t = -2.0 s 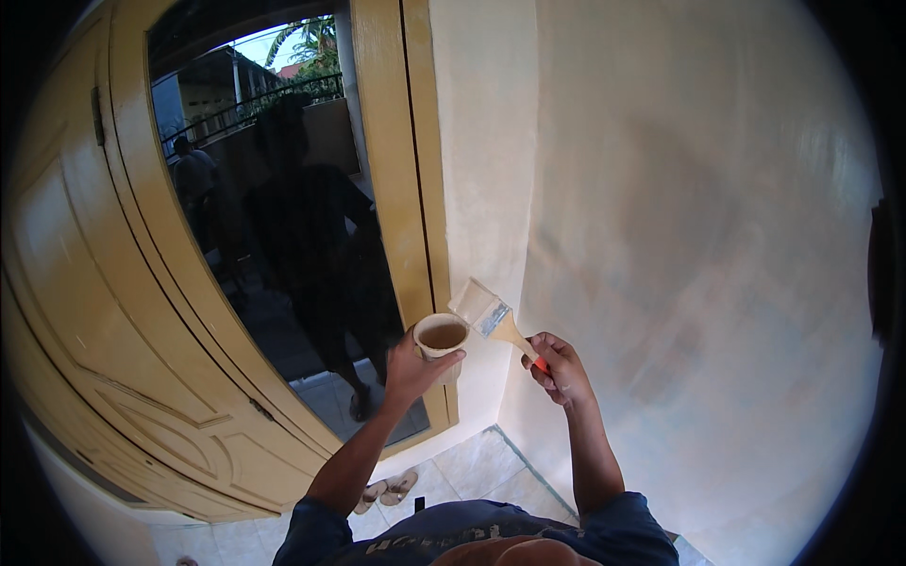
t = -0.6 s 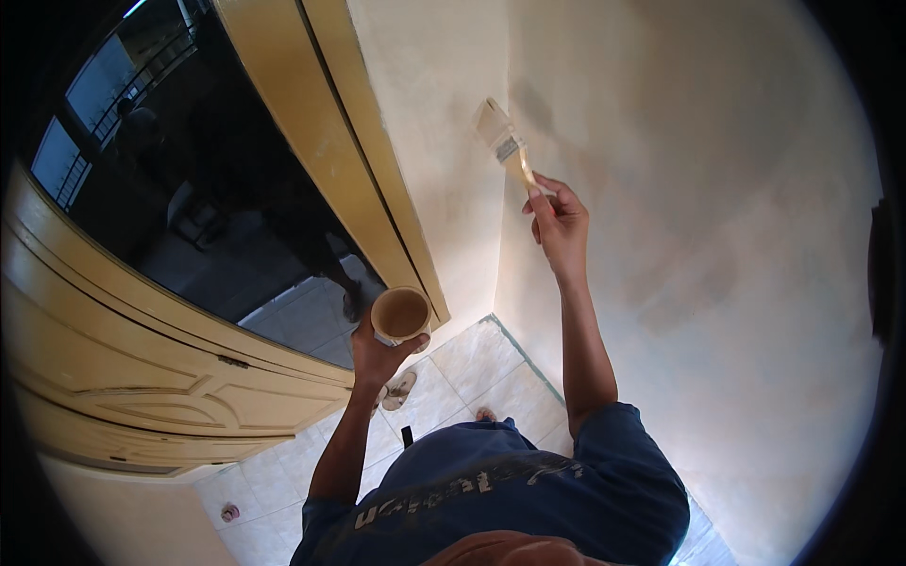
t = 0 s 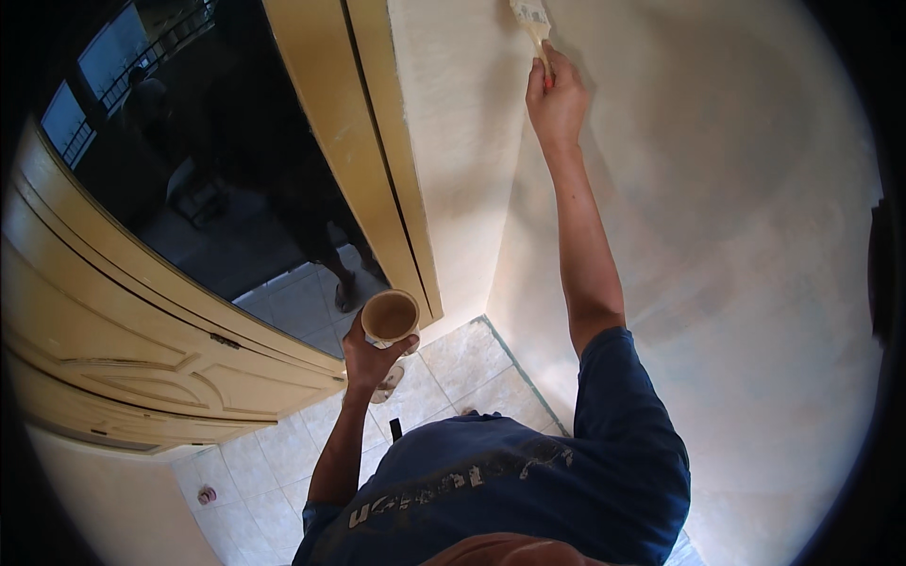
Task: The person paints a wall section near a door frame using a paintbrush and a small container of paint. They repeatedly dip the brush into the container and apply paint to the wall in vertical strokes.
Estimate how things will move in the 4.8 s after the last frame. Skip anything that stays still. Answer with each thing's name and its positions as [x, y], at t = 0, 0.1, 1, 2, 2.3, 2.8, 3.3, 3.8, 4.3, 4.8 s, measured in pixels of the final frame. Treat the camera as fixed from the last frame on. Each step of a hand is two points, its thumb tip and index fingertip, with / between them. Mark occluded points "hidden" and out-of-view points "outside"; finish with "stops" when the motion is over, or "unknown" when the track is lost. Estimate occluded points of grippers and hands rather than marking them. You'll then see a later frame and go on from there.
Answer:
wooden-handled paintbrush: [537, 28] [531, 52] [538, 90] [498, 222] [502, 242] [525, 149] [563, 27] [510, 211] [493, 226] [493, 232]
small paint cup: [389, 318] [387, 322] [390, 328] [369, 355] [372, 358] [381, 354] [384, 352] [372, 358] [335, 376] [260, 440]
left hand: [414, 337]/[379, 304] [412, 341]/[377, 308] [412, 348]/[380, 314] [396, 374]/[361, 336] [397, 378]/[366, 342] [407, 375]/[374, 336] [408, 376]/[374, 334] [401, 382]/[360, 342] [363, 390]/[317, 365] [287, 440]/[243, 435]
right hand: [537, 62]/[546, 44] [531, 88]/[538, 70] [553, 95]/[552, 89] [503, 246]/[506, 241] [509, 256]/[513, 252] [537, 157]/[538, 149] [569, 59]/[576, 51] [516, 237]/[518, 228] [504, 231]/[508, 226] [504, 230]/[510, 229]

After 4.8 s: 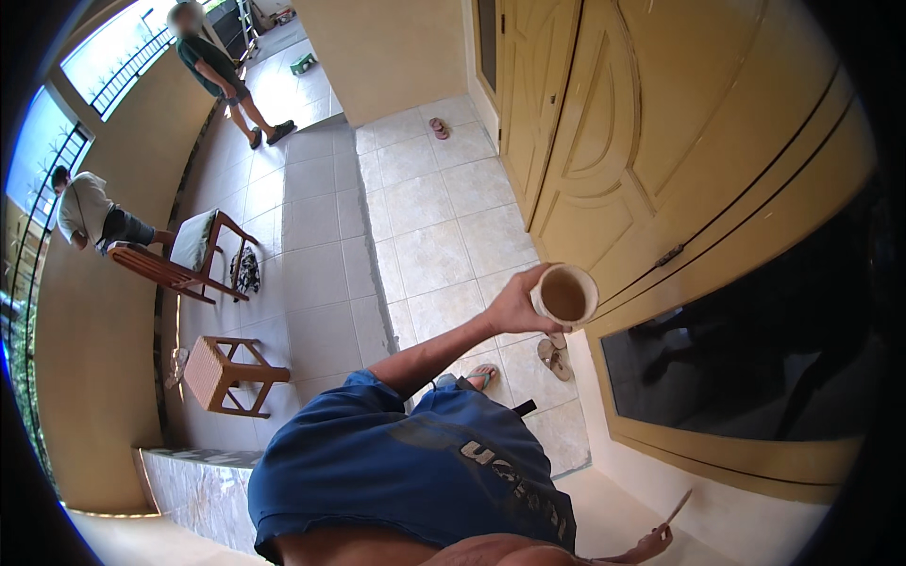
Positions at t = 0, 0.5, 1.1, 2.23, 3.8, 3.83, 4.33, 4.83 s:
wooden-handled paintbrush: [675, 512] [628, 493] [610, 483] [618, 522] [652, 551] [653, 553] [705, 551] [680, 535]
small paint cup: [565, 294] [458, 217] [452, 213] [544, 309] [596, 381] [597, 381] [596, 367] [596, 385]
left hand: [564, 330]/[569, 270] [472, 251]/[459, 195] [462, 245]/[454, 193] [540, 346]/[554, 287] [576, 414]/[613, 361] [577, 412]/[612, 360] [582, 398]/[609, 355] [582, 415]/[611, 371]
right hand: [672, 523]/[670, 527] [623, 497]/[614, 499] [610, 486]/[600, 485] [614, 524]/[604, 520] [637, 556]/[634, 556] [638, 558]/[635, 558] [679, 557]/[687, 561] [670, 547]/[674, 545]

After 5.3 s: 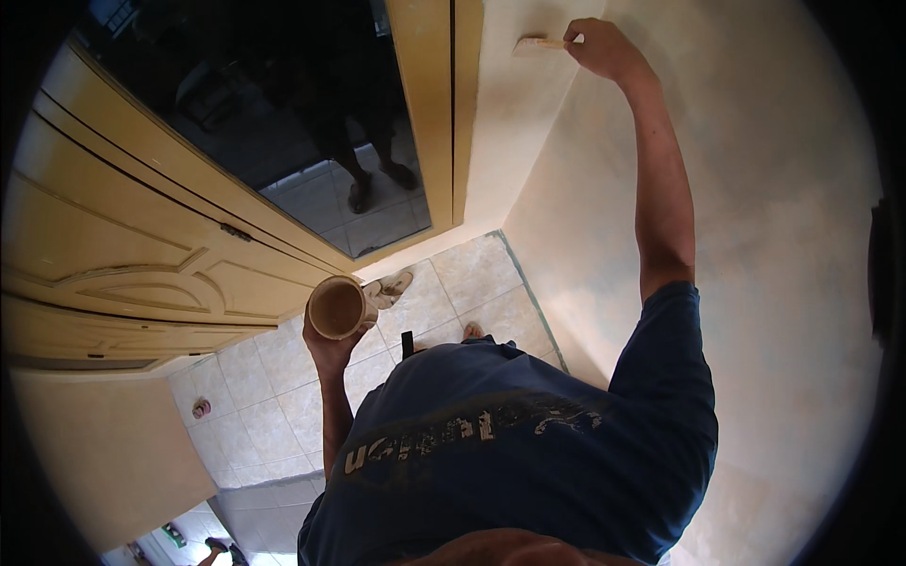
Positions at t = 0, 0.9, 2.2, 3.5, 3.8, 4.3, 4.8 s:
wooden-handled paintbrush: [552, 44] [557, 26] [549, 99] [551, 101] [576, 14] outside [570, 20]
small paint cup: [338, 308] [323, 299] [403, 351] [339, 326] stops
left hand: [368, 321]/[327, 289] [354, 312]/[316, 280] [416, 415]/[347, 284] [372, 350]/[329, 304] stops
right hand: [569, 44]/[571, 39] [560, 56]/[566, 45] [551, 129]/[559, 121] [565, 108]/[564, 105] [598, 14]/[599, 7] outside [571, 52]/[578, 51]

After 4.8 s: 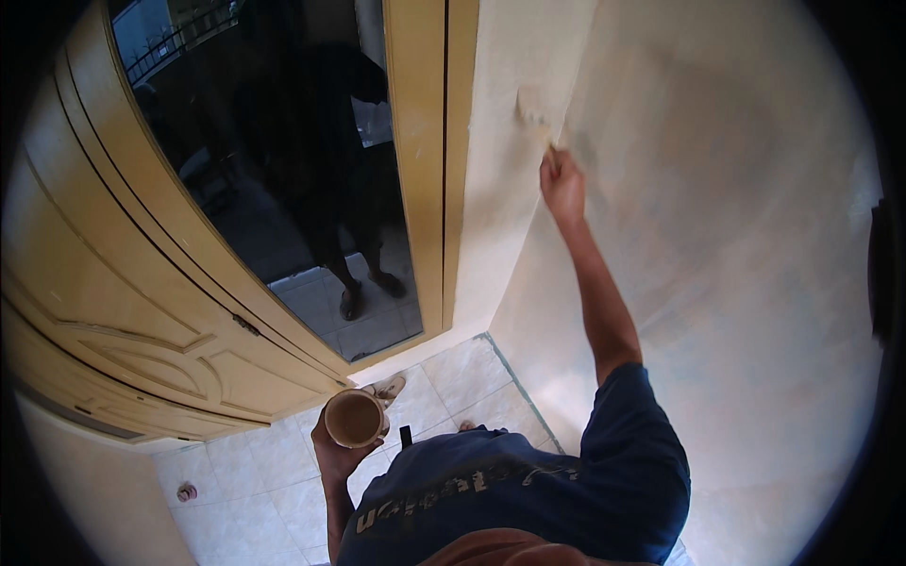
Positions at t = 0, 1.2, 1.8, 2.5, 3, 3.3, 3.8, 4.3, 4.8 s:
wooden-handled paintbrush: [542, 127] [529, 20] [498, 243] [508, 194] [517, 148] [495, 210] [490, 257] [510, 233] [545, 200]
small paint cup: [354, 419] [354, 427] [359, 437] [359, 436] [345, 440] [336, 442] [346, 460] [400, 472] [422, 478]
left hand: [388, 439]/[349, 398] [388, 448]/[351, 406] [390, 457]/[352, 416] [391, 457]/[351, 415] unknown
right hand: [544, 157]/[550, 155] [536, 44]/[540, 35] [503, 258]/[506, 256] [519, 204]/[521, 199] [520, 178]/[527, 173] [498, 237]/[502, 232] [496, 270]/[500, 270] [517, 241]/[520, 238] [546, 216]/[549, 213]

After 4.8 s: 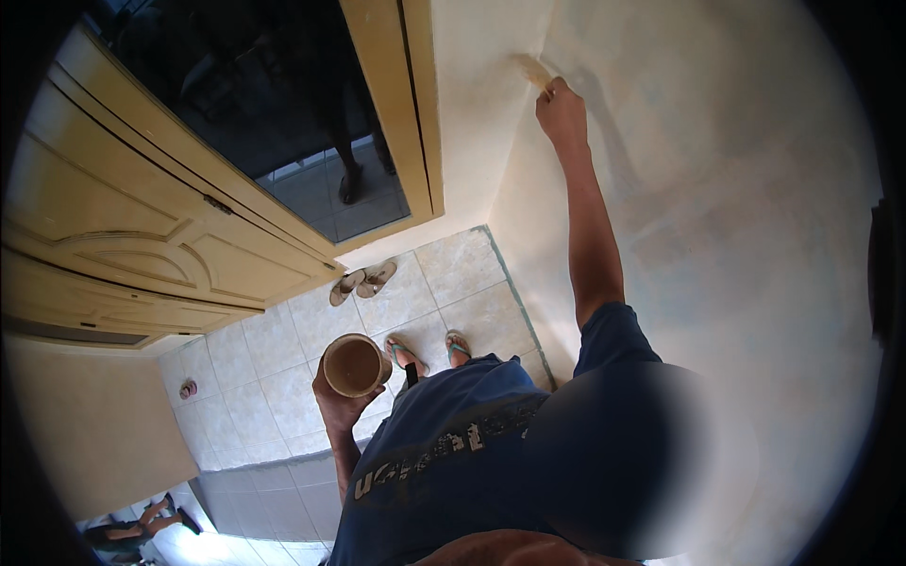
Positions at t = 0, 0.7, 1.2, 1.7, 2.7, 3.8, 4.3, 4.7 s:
wooden-handled paintbrush: [541, 79] [539, 50] outside outside [478, 100] [476, 248] [493, 226] [495, 230]
small paint cup: [354, 365] [355, 368] [363, 363] [366, 362] [323, 374] [346, 357] [352, 340] [351, 348]
left hand: [388, 384]/[346, 346] [391, 385]/[346, 349] [397, 380]/[355, 344] [402, 380]/[359, 344] [357, 391]/[317, 356] [372, 378]/[343, 336] [377, 363]/[349, 322] [379, 368]/[350, 328]
right hand: [541, 96]/[546, 94] [550, 60]/[552, 55] [577, 11]/[583, 4] outside [479, 127]/[483, 113] [485, 268]/[484, 264] [501, 253]/[496, 251] [505, 248]/[494, 254]

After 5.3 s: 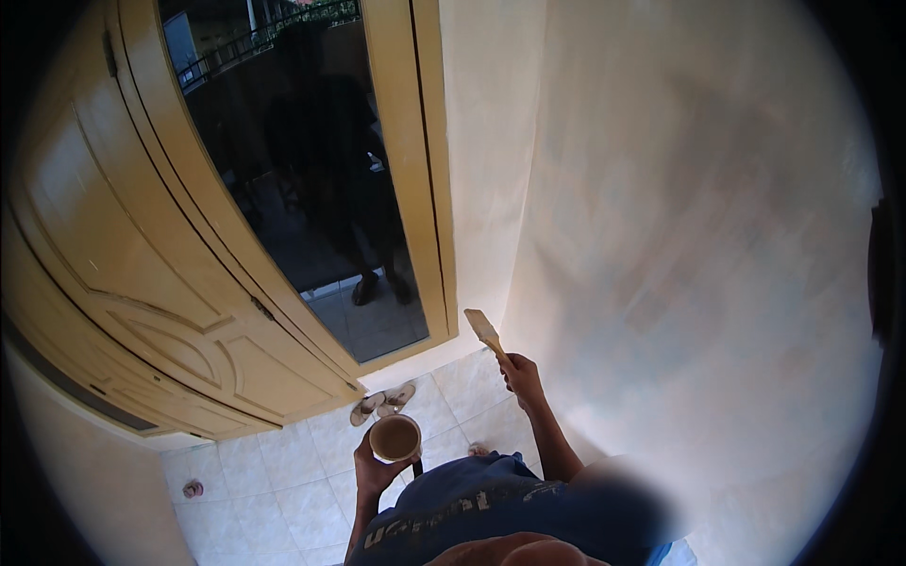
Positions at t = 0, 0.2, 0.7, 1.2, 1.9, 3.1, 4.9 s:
wooden-handled paintbrush: [491, 340] [489, 335] [440, 329] [381, 382] [377, 409] [403, 386] [445, 373]
small paint cup: [395, 439] [388, 437] [377, 410] [383, 404] [385, 409] [392, 402] [386, 387]
left hand: [420, 456]/[389, 424] [413, 452]/[381, 421] [401, 426]/[360, 400] [408, 420]/[365, 390] [411, 422]/[368, 393] [416, 421]/[374, 389] [410, 413]/[376, 368]
right hand: [500, 359]/[496, 362] [501, 357]/[495, 358] [484, 331]/[475, 325] [401, 363]/[400, 358] [384, 390]/[384, 387] [432, 356]/[434, 356] [483, 385]/[481, 386]

